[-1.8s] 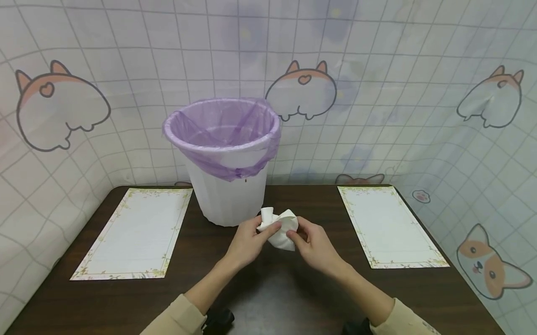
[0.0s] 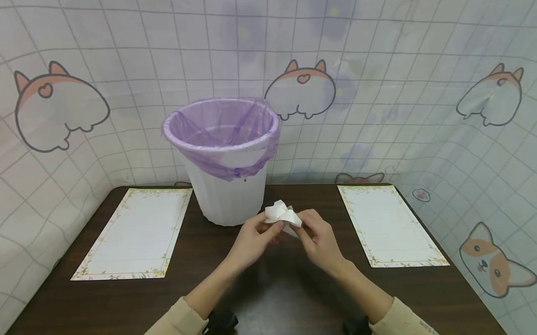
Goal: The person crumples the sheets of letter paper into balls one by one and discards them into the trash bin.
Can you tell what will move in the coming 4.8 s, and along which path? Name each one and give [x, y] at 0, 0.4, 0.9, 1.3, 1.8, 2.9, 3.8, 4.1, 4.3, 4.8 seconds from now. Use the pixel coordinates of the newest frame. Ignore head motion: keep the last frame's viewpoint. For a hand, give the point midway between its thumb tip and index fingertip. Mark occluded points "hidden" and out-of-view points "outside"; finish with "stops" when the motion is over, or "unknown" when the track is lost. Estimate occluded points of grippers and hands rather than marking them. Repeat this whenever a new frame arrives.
crumpled white letter paper: [282, 216] [279, 214] [283, 216] [282, 218] [282, 221] [285, 223] [290, 223] [290, 213] [290, 214] [290, 218]

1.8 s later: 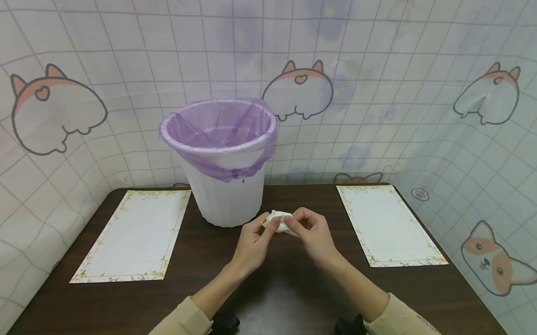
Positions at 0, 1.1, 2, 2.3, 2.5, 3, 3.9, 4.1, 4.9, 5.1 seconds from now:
crumpled white letter paper: [280, 221] [284, 223] [289, 223] [288, 213] [288, 215] [289, 218] [282, 218] [282, 220] [281, 228] [280, 229]
right hand: [285, 221] [284, 219] [286, 216] [288, 211] [287, 214] [287, 215] [281, 211] [281, 214] [280, 221] [279, 224]

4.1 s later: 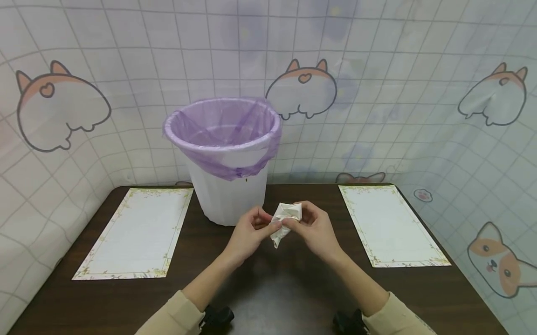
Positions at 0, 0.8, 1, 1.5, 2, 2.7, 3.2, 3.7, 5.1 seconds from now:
crumpled white letter paper: [285, 220] [284, 227] [283, 229] [285, 235] [287, 233] [289, 229] [290, 227] [289, 223] [288, 223]
right hand: [284, 214] [282, 220] [282, 223] [288, 222] [285, 232] [285, 229] stops

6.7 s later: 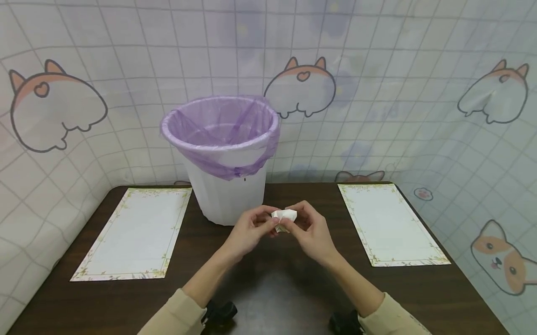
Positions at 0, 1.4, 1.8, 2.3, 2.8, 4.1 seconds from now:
crumpled white letter paper: [284, 218] [293, 171] [290, 151] [273, 120] [246, 114] hidden
left hand: [280, 215] [169, 134] [173, 135] stops
right hand: [283, 214] [290, 172] [288, 153] [271, 123] [251, 113] [325, 186]

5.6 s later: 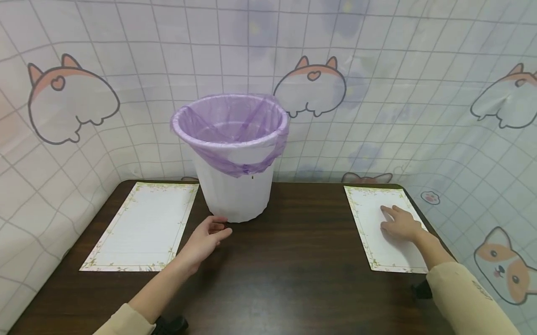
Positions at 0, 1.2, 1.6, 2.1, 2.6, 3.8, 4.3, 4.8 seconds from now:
floral-bordered letter paper: [389, 228] [359, 247] [352, 247] [343, 248] [333, 249] [325, 255] [317, 250] [318, 252]
left hand: [230, 222] [262, 242] [269, 240] [276, 235] [277, 235] [279, 230] [272, 232] [266, 239]
right hand: [377, 213] [366, 218] [362, 222] [358, 218] [353, 221] [341, 216] [343, 220] [347, 221]

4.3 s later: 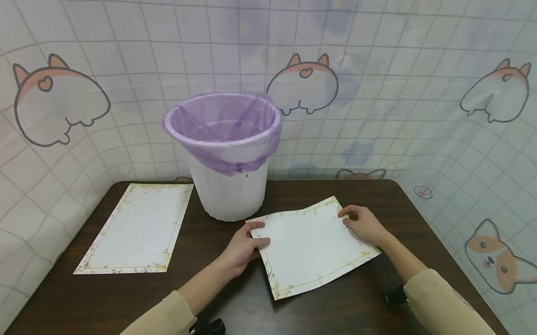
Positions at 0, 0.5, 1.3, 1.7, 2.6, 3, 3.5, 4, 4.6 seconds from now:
floral-bordered letter paper: [311, 247] [312, 248] [303, 257] [299, 259] [291, 261] [291, 262] [293, 260] [302, 258] [303, 257]
left hand: [268, 230] [262, 237] [254, 234] [255, 232] [260, 233] [261, 232] [273, 236] [284, 233] [290, 229]
right hand: [337, 217] [342, 218] [334, 216] [321, 218] [302, 241] [303, 240] [300, 241] [299, 242] [303, 235]

